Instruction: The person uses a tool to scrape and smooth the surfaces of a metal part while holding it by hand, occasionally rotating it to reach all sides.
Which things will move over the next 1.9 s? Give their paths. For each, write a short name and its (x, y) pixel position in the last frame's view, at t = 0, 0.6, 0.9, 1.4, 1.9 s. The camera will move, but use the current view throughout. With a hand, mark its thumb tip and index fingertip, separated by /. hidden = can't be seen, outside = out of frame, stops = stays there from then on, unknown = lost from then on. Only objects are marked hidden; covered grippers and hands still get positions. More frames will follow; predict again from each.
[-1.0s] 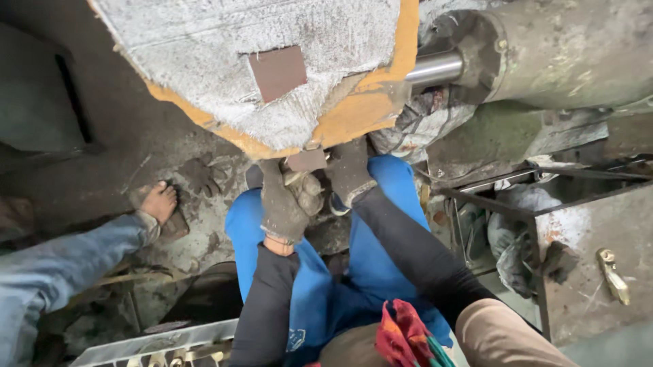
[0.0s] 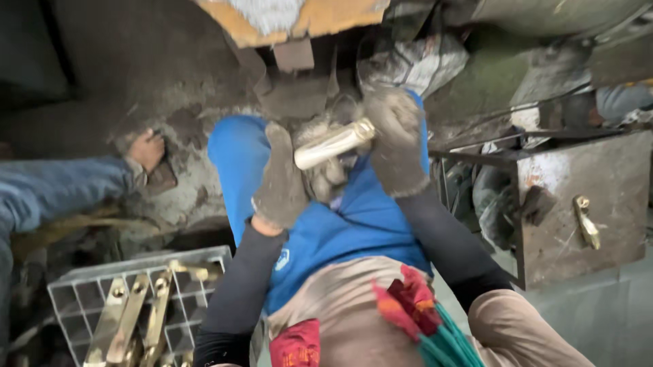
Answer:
brass door handle: (334, 144) (322, 150) (293, 98) (303, 88) (312, 79)
left hand: (268, 130)/(331, 135) (284, 141)/(315, 141) (255, 84)/(288, 99) (266, 91)/(278, 93) (289, 75)/(308, 76)
right hand: (363, 113)/(362, 115) (359, 126)/(357, 102) (316, 80)/(313, 67) (311, 99)/(310, 84) (332, 61)/(330, 59)

